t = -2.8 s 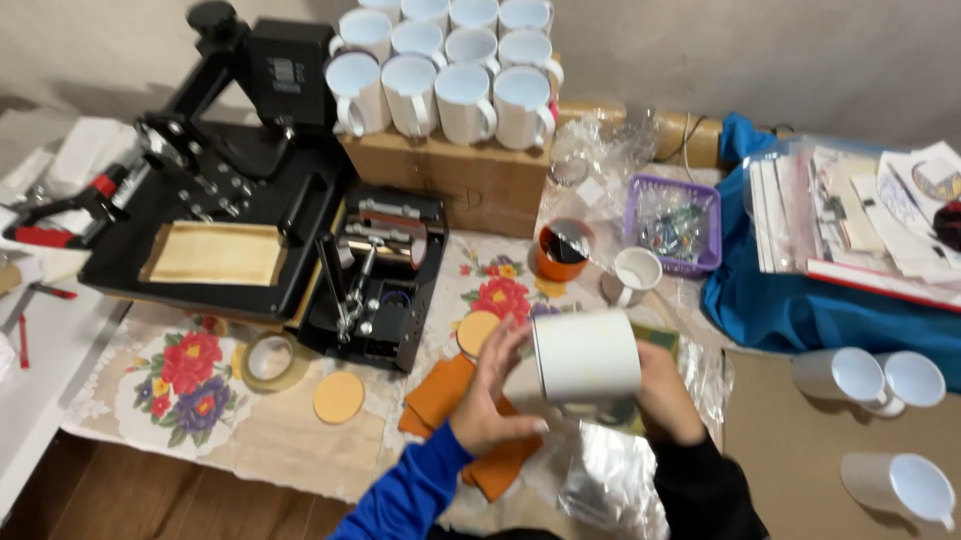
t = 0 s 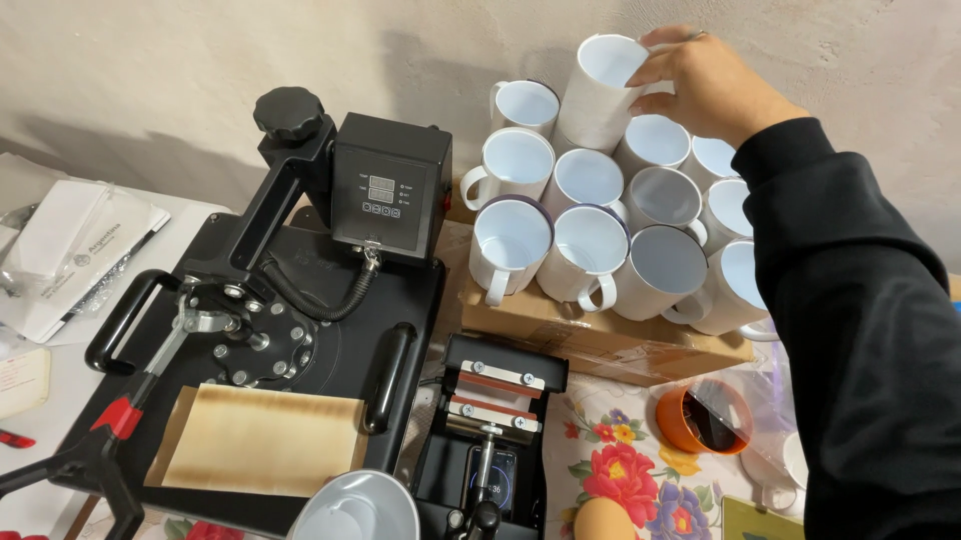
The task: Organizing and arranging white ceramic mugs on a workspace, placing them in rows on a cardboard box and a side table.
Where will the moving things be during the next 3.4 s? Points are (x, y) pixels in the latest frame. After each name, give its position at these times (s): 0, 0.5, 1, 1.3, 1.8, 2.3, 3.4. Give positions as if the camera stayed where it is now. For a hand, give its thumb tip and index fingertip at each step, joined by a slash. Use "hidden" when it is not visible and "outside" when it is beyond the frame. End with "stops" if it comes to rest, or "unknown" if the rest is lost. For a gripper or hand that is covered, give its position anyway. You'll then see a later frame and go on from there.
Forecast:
white ceramic mug: hidden (463, 503) (713, 125) (688, 96) (661, 108) (666, 105) hidden
right hand: (635, 107)/(632, 88) (553, 534)/(531, 462) (699, 170)/(749, 167) (688, 121)/(721, 119) (661, 136)/(678, 117) (679, 124)/(696, 64) outside

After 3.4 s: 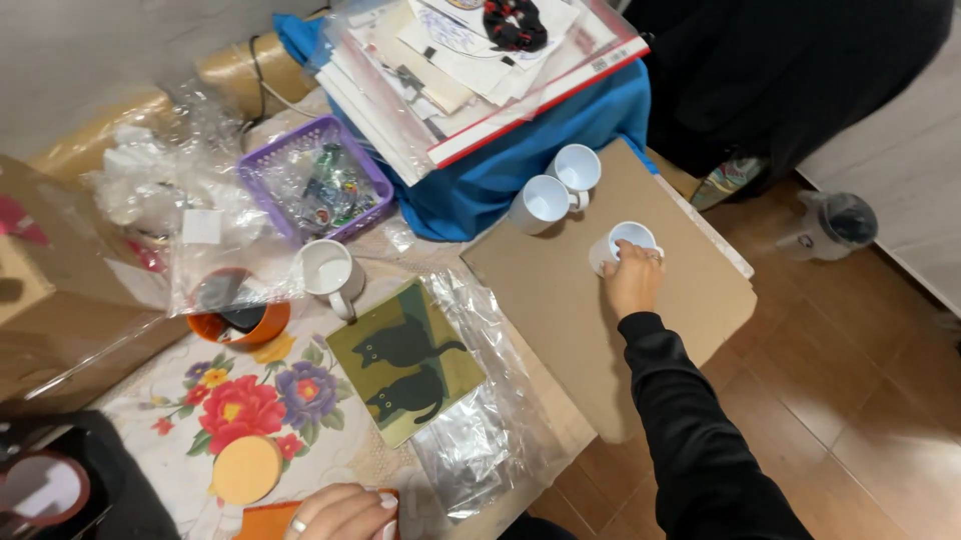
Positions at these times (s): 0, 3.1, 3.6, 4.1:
white ceramic mug: (539, 206) (539, 206) (539, 206) (524, 245)
right hand: (610, 264)/(617, 243) (305, 199)/(301, 174) (563, 257)/(572, 219) (549, 251)/(546, 239)

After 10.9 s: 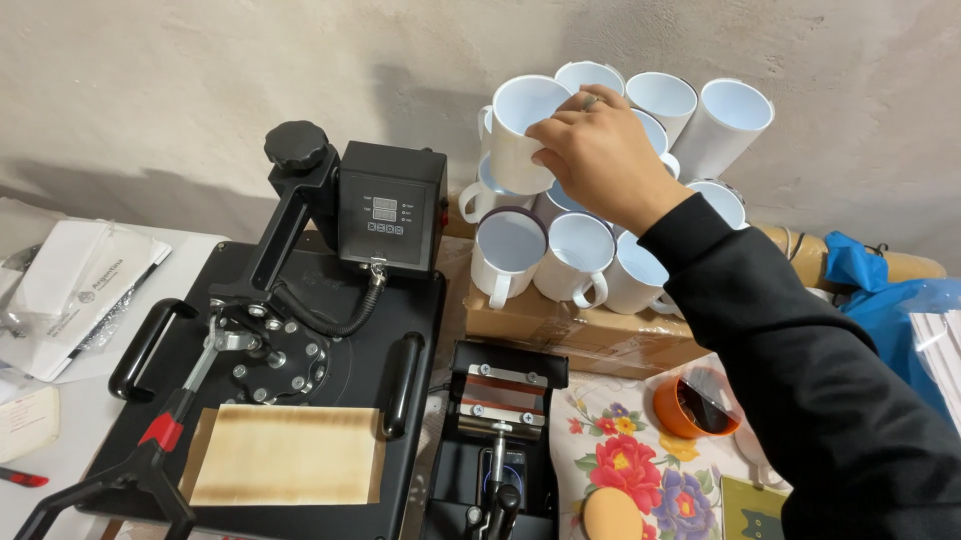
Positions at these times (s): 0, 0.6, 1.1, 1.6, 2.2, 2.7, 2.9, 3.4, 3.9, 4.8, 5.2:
white ceramic mug: (649, 138) (649, 138) (649, 138) (649, 138) (655, 172) (661, 173) (663, 174) (666, 174) (666, 175) (655, 189) (655, 189)
white ceramic mug: (526, 133) (544, 132) (541, 176) (538, 131) (573, 129) (579, 147) (581, 154) (594, 157) (590, 158) (576, 181) (576, 181)
right hand: (539, 156)/(537, 143) (556, 148)/(555, 137) (585, 204)/(573, 183) (626, 166)/(658, 90) (639, 199)/(666, 194) (653, 200)/(662, 160) (676, 195)/(677, 173) (677, 197)/(675, 177) (675, 200)/(671, 173) outside (751, 487)/(753, 473)

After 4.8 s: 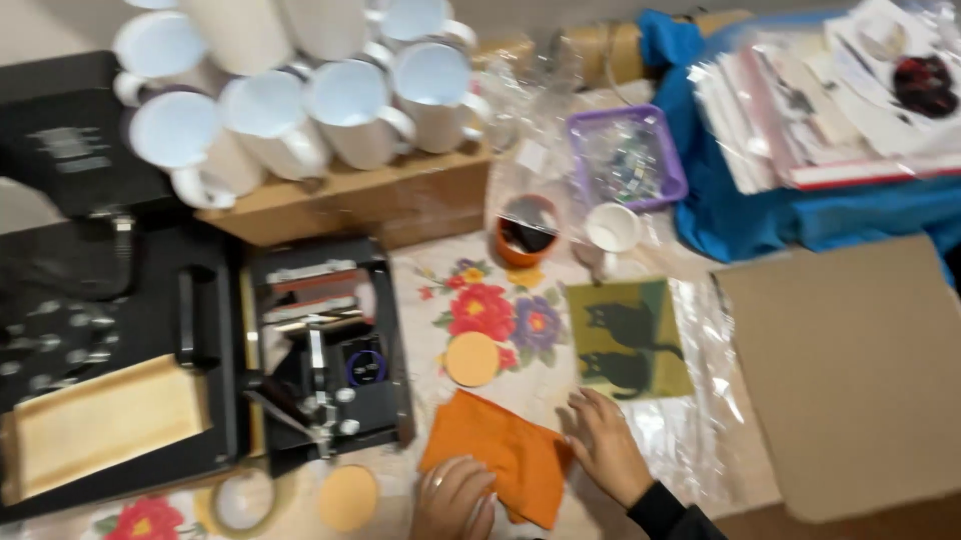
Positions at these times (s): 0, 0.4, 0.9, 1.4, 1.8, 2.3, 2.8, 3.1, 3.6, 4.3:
small white mug: (611, 233) (611, 233) (611, 231) (582, 326) (561, 439) (493, 333) (397, 299) (386, 300) (380, 298) (296, 305)
mug press lever with black handle: (276, 405) (276, 405) (276, 405) (276, 405) (276, 405) (276, 363) outside (338, 525) (352, 517) (329, 514)
left hand: (487, 497)/(487, 475) (553, 503)/(540, 458) (534, 456)/(531, 436) (420, 405)/(397, 363) (579, 479)/(518, 374) (274, 343)/(286, 348) outside outside outside outside
right hand: (571, 435)/(570, 401) (594, 291)/(602, 278) (606, 264)/(603, 269) (654, 351)/(641, 373) (613, 426)/(608, 450) (509, 316)/(522, 334) (408, 274)/(415, 289) (389, 280)/(401, 295) (376, 286)/(389, 297) (296, 298)/(290, 289)

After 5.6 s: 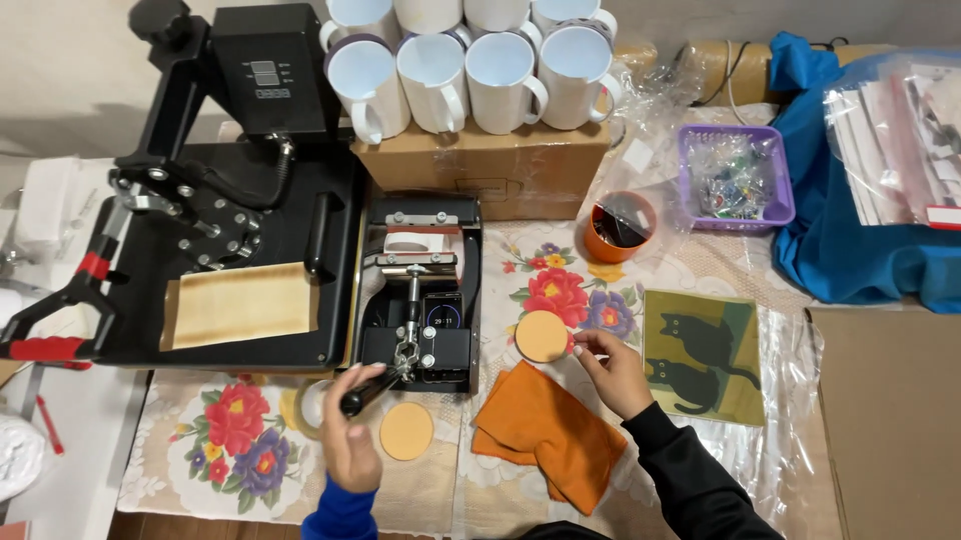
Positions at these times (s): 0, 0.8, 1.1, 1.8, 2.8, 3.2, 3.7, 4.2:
mug press lever with black handle: (365, 395) (372, 355) (372, 398) (381, 452) (373, 345) (364, 394) stops
round orange coaster: (542, 336) (542, 336) (542, 336) (542, 336) (542, 336) (542, 336) (534, 338) (567, 376)
left hand: (351, 429)/(353, 367) (365, 367)/(391, 349) (363, 421)/(385, 383) (382, 495)/(391, 438) (374, 346)/(390, 340) (367, 433)/(358, 360) (480, 460)/(482, 456) (552, 380)/(546, 360)
right hand: (579, 349)/(575, 340) (450, 273)/(447, 268) (403, 245)/(394, 232) (408, 251)/(396, 236) (528, 277)/(525, 266) (565, 328)/(571, 307) (534, 349)/(556, 313) (582, 374)/(570, 355)

